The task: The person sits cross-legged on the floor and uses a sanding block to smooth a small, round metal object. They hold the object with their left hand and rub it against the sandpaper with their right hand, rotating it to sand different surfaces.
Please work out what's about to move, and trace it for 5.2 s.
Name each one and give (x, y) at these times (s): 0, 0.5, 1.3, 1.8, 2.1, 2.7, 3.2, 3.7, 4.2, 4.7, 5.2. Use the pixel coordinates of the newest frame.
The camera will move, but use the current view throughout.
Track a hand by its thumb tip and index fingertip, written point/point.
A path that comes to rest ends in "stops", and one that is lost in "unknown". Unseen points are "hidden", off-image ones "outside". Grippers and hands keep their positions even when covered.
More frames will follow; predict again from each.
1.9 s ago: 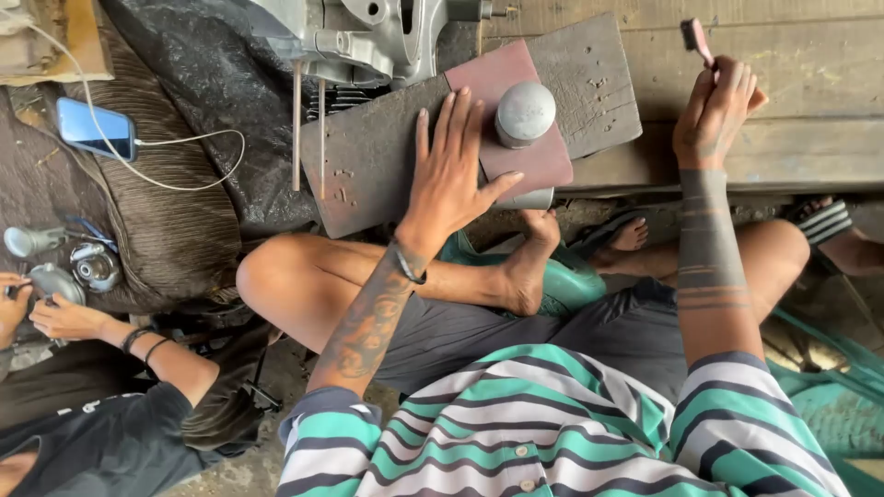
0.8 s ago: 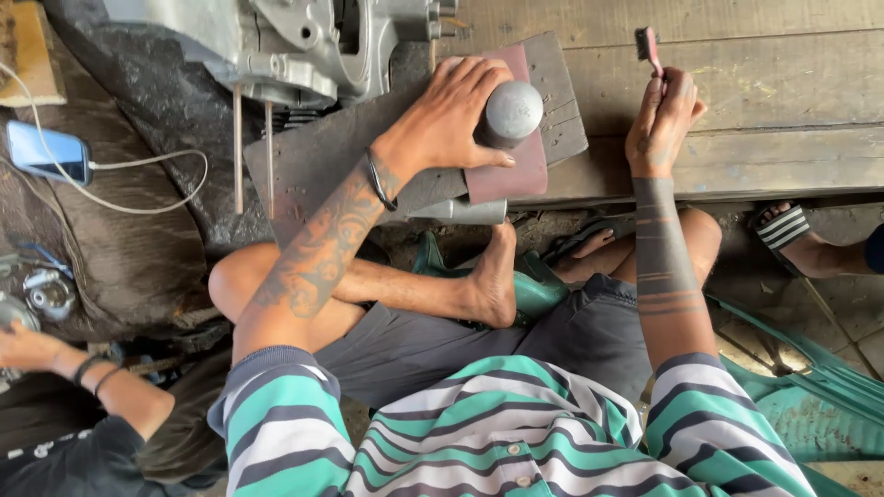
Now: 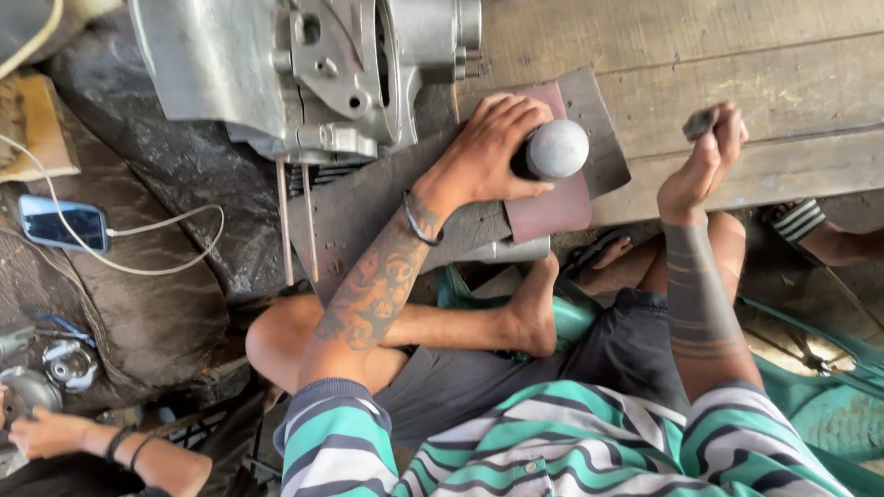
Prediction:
round silver metal piston: (555, 150) (593, 203) (674, 257) (583, 281) (520, 329) (417, 370) (451, 403) (531, 353) (567, 351) (573, 336) (590, 329)
small pink-handled brush: (707, 124) (644, 105) (695, 130) (624, 213) (609, 215) (572, 232) (546, 273) (561, 212) (552, 190) (546, 188) (545, 189)
reddish sandpaper sheet: (541, 166) (544, 170) (580, 186) (571, 189) (571, 179) (553, 180) (500, 219) stops
dark gray rectangular mat: (461, 185) (458, 185) (488, 187) (486, 193) stops
left hand: (552, 191)/(551, 125) (561, 188)/(550, 108) (587, 202)/(573, 133) (565, 215)/(549, 147) (518, 229)/(492, 157) (447, 271)/(407, 215) (522, 238)/(489, 183) (523, 244)/(493, 202) (532, 244)/(500, 186) (516, 246)/(499, 199) (517, 246)/(496, 198)
right hand: (713, 142)/(734, 106) (597, 133)/(622, 136) (642, 153)/(670, 155) (590, 222)/(625, 192) (571, 232)/(612, 214) (547, 242)/(586, 227) (512, 289)/(554, 265) (589, 204)/(581, 204) (577, 166)/(593, 172) (565, 176)/(587, 171) (565, 177)/(586, 173)

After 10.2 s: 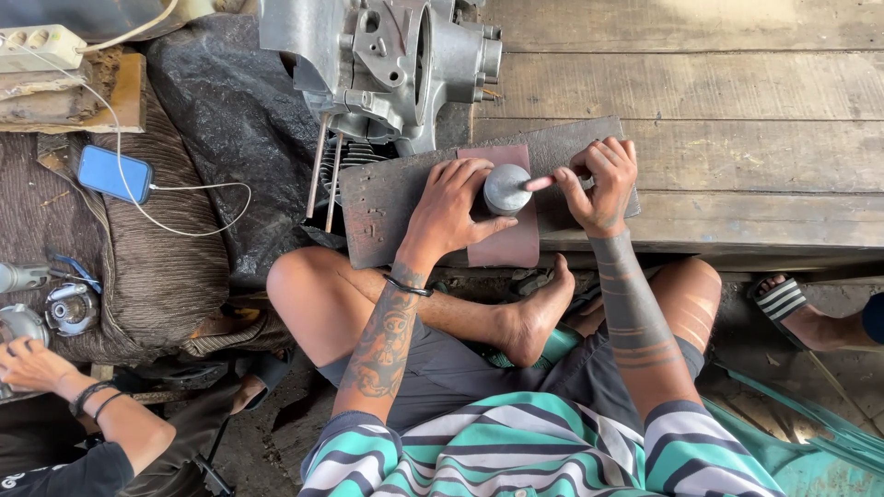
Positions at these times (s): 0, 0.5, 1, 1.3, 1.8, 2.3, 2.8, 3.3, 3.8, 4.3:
small pink-handled brush: (541, 182) (541, 189) (537, 190) (541, 183) (537, 189) (537, 193) (549, 158) (546, 162) (542, 177) (535, 200)
right hand: (555, 173)/(574, 177) (552, 176)/(570, 177) (548, 177)/(568, 180) (553, 170)/(571, 177) (549, 177)/(571, 180) (547, 180)/(569, 181) (569, 147)/(582, 163) (564, 152)/(577, 167) (560, 162)/(571, 173) (547, 183)/(565, 186)

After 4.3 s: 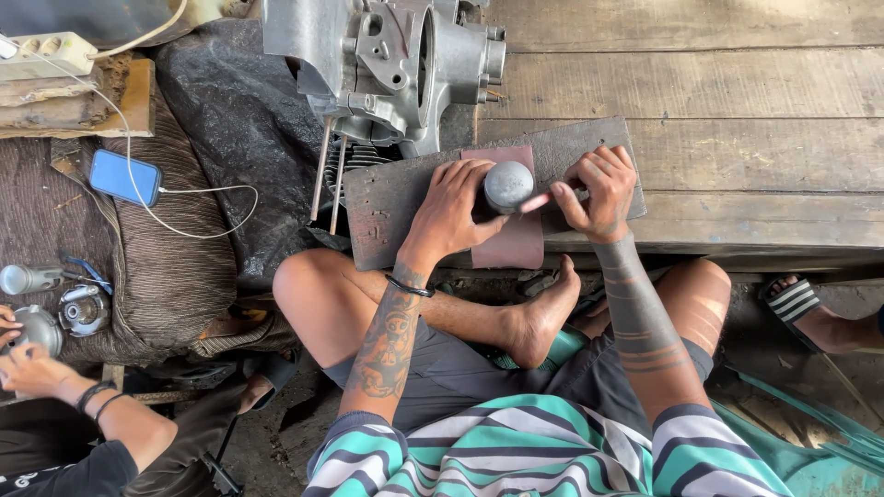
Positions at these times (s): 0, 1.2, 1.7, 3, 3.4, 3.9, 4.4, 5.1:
small pink-handled brush: (539, 202) (539, 195) (539, 195) (547, 164) (546, 166) (547, 173) (542, 185) (546, 170)
right hand: (550, 185)/(569, 187) (554, 176)/(566, 179) (551, 176)/(565, 179) (569, 152)/(578, 167) (568, 153)/(579, 168) (565, 158)/(575, 170) (556, 167)/(569, 175) (566, 154)/(576, 171)

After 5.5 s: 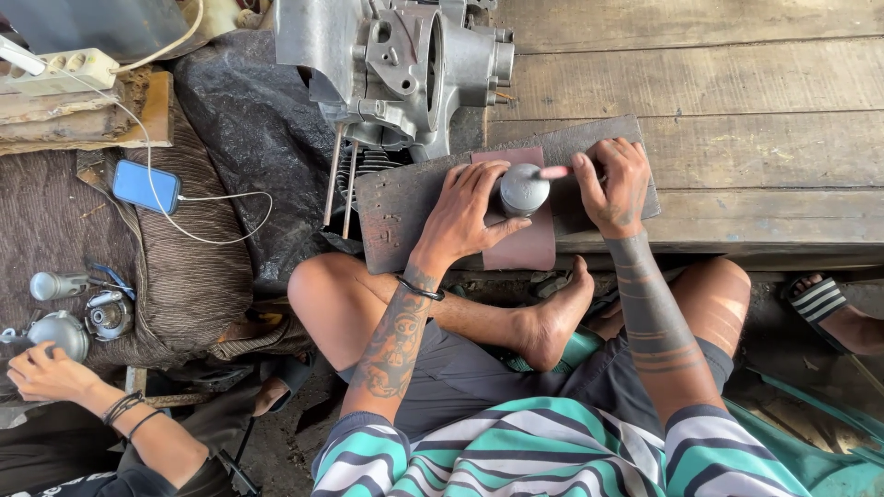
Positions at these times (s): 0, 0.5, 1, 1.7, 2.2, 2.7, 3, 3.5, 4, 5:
left hand: (529, 224)/(509, 173) (525, 219)/(511, 171) (522, 219)/(508, 174) (516, 218)/(507, 169) (510, 218)/(505, 167) (508, 217)/(507, 162) (506, 218)/(508, 159) (504, 216)/(508, 160) (522, 220)/(503, 169) (519, 222)/(512, 156)

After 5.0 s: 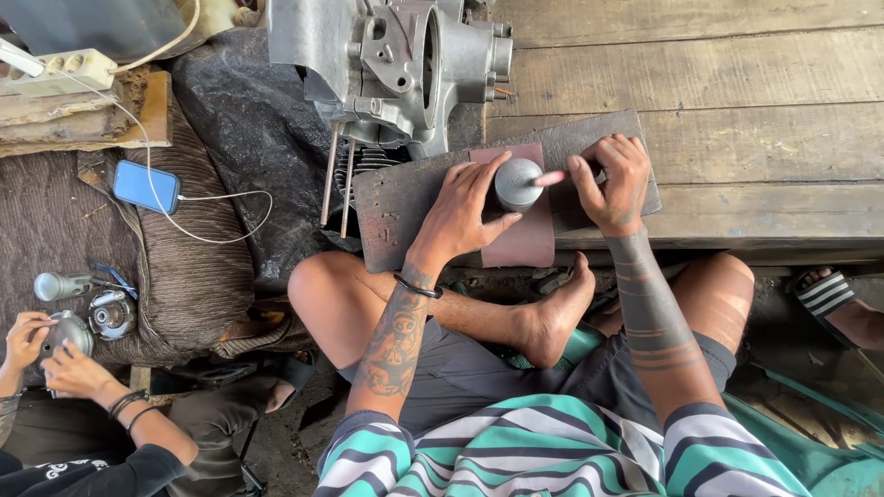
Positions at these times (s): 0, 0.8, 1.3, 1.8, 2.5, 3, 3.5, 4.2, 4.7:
small pink-handled brush: (552, 178) (554, 179) (556, 166) (558, 159) (553, 176) (557, 165) (558, 169) (554, 173) (553, 174)
left hand: (518, 219)/(510, 153) (524, 221)/(510, 156) (519, 221)/(506, 171) stops
right hand: (568, 157)/(580, 168) (570, 157)/(581, 170) (578, 149)/(587, 165) (583, 145)/(590, 164) (573, 153)/(585, 168) (580, 148)/(591, 164) (580, 150)/(589, 166) stops

